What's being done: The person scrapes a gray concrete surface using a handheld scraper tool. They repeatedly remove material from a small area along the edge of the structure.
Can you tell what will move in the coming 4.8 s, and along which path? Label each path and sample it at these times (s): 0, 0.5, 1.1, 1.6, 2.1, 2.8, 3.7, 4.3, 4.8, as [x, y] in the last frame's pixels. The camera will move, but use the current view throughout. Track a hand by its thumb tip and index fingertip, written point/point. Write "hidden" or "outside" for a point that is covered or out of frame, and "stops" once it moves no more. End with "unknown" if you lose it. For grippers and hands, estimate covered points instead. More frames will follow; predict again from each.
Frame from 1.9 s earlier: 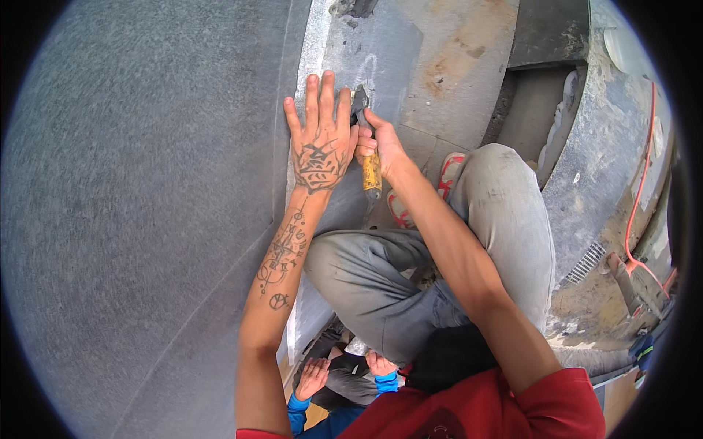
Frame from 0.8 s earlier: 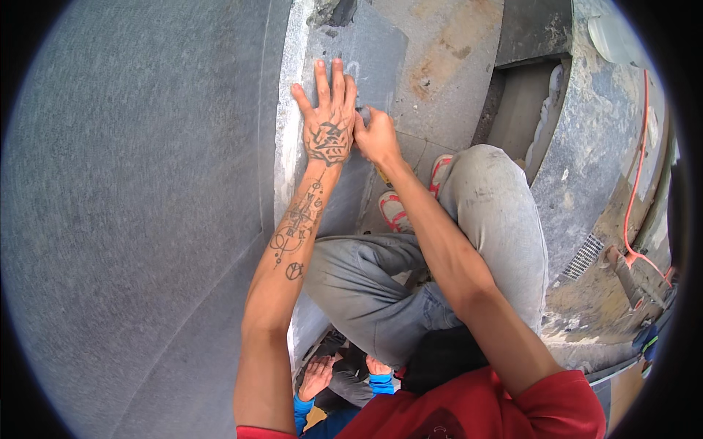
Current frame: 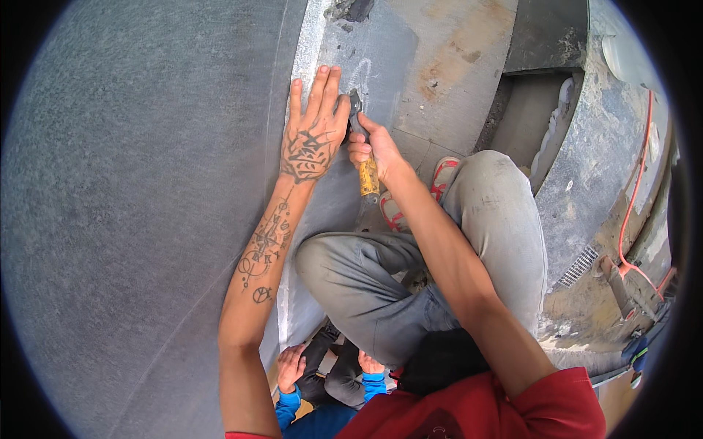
yellow-handled metal scraper: [364, 150] [386, 146] [398, 114] [420, 108] [423, 99] [422, 97] [414, 97] [424, 93] [423, 91]
left hand: [338, 116]/[341, 96] [353, 100]/[348, 90] [338, 117]/[336, 127] [341, 107]/[335, 105] [346, 113]/[340, 122] [348, 114]/[344, 118] [341, 122]/[333, 122] [345, 120]/[338, 124] [341, 114]/[337, 124]
right hand: [359, 114]/[356, 131] [391, 109]/[383, 118] [399, 62]/[391, 69] [421, 53]/[413, 60] [433, 50]/[419, 55] [431, 48]/[418, 55] [422, 48]/[411, 55] [432, 47]/[420, 52] [428, 42]/[421, 49]

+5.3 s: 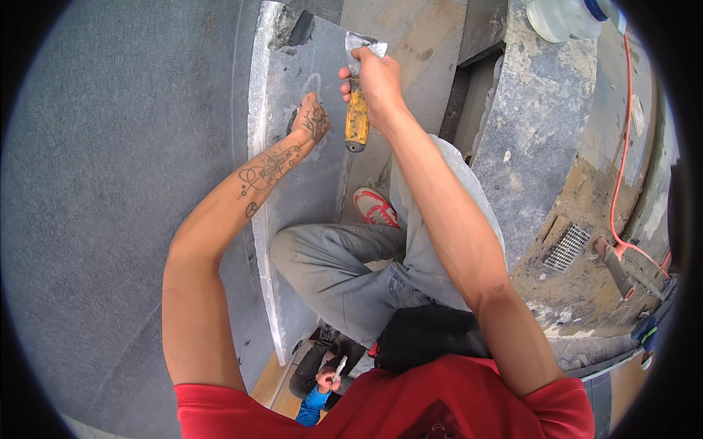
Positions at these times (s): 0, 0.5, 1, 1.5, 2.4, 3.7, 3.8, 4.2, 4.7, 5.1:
yellow-handled metal scraper: [359, 94] [356, 97] [359, 94] [362, 92] [365, 89] [347, 169] [346, 168] [346, 153] [343, 156] [346, 151]
left hand: [311, 124]/[306, 124] [310, 119]/[306, 120] [311, 124]/[310, 129] [311, 129]/[311, 131] [310, 126]/[304, 132] [290, 74]/[296, 51] [294, 72]/[299, 48] [311, 67]/[308, 47] [306, 67]/[303, 54] [307, 66]/[304, 53]
right hand: [354, 53]/[350, 59] [352, 55]/[345, 61] [357, 52]/[351, 59] [363, 51]/[356, 57] [369, 49]/[361, 55] [337, 128]/[343, 126] [335, 132]/[342, 130] [323, 129]/[340, 122] [318, 131]/[334, 125] [319, 129]/[334, 126]

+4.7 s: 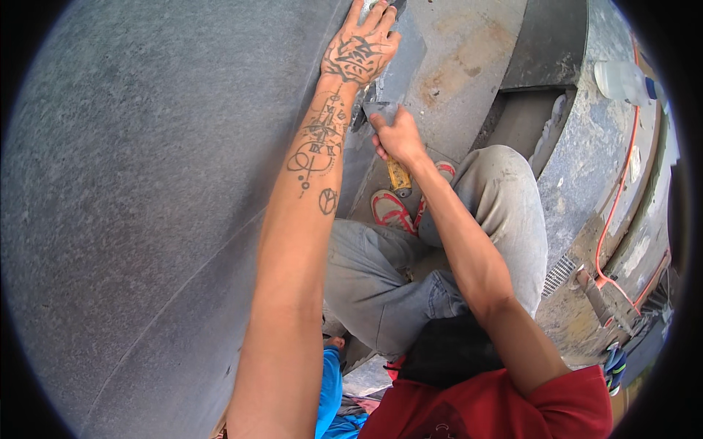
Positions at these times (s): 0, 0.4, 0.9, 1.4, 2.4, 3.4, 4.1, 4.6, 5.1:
yellow-handled metal scraper: [391, 149] [397, 144] [391, 138] [388, 127] [400, 136] [395, 144] [390, 143] [384, 143] [366, 133]
left hand: [389, 44]/[386, 30] [390, 43]/[387, 30] [389, 45]/[385, 28] [387, 52]/[382, 33] [388, 52]/[383, 36] [383, 51]/[375, 39] stops
right hand: [373, 116]/[386, 114] [375, 114]/[387, 115] [370, 108]/[385, 109] [381, 111]/[384, 102] [389, 99]/[395, 112] [381, 106]/[384, 123] [377, 105]/[383, 120] [372, 105]/[376, 118] [369, 103]/[366, 114]

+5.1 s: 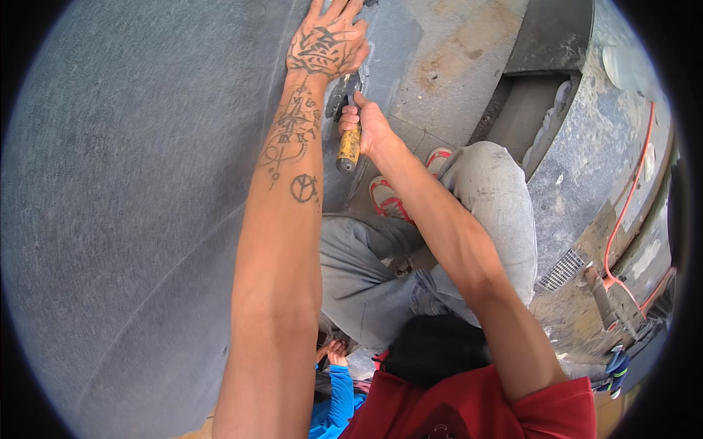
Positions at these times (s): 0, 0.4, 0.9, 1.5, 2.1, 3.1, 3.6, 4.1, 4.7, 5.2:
yellow-handled metal scraper: [353, 123] [369, 140] [364, 139] [350, 134] [348, 140] [357, 144] [363, 141] [379, 125] [378, 108] [381, 132]
right hand: [355, 92]/[351, 104] [359, 100]/[358, 117] [356, 96]/[357, 110] [355, 98]/[353, 113] [353, 103]/[351, 110] [354, 105]/[364, 107] [357, 100]/[365, 103] [354, 90]/[369, 93] [367, 95]/[368, 79] [356, 96]/[369, 103]

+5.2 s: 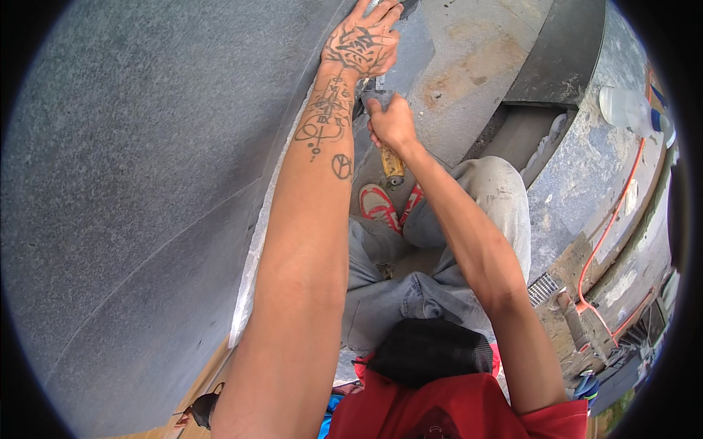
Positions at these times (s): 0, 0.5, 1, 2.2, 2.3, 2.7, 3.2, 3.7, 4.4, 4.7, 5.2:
yellow-handled metal scraper: [387, 138] [386, 118] [396, 118] [389, 122] [392, 124] [396, 125] [401, 114] [402, 105] [394, 122] [388, 137] [385, 150]
right hand: [370, 101]/[380, 109] [368, 98]/[384, 96] [377, 106]/[376, 97] [367, 104]/[376, 101] [371, 105]/[376, 101] [376, 113]/[373, 101] [383, 93]/[389, 90] [382, 88]/[384, 80] [374, 103]/[376, 94] [377, 105]/[388, 96] [370, 120]/[385, 110]

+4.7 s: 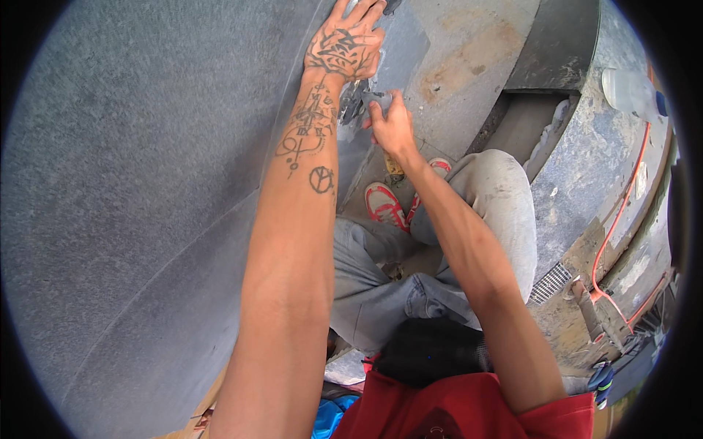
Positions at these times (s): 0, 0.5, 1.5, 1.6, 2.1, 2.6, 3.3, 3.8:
yellow-handled metal scraper: [387, 136] [385, 149] [367, 149] [356, 151] [372, 153] stops
right hand: [372, 104]/[383, 94] [367, 120]/[382, 108] [370, 105]/[363, 120] [363, 109]/[357, 124] [360, 116]/[362, 126] [355, 111]/[357, 123] stops

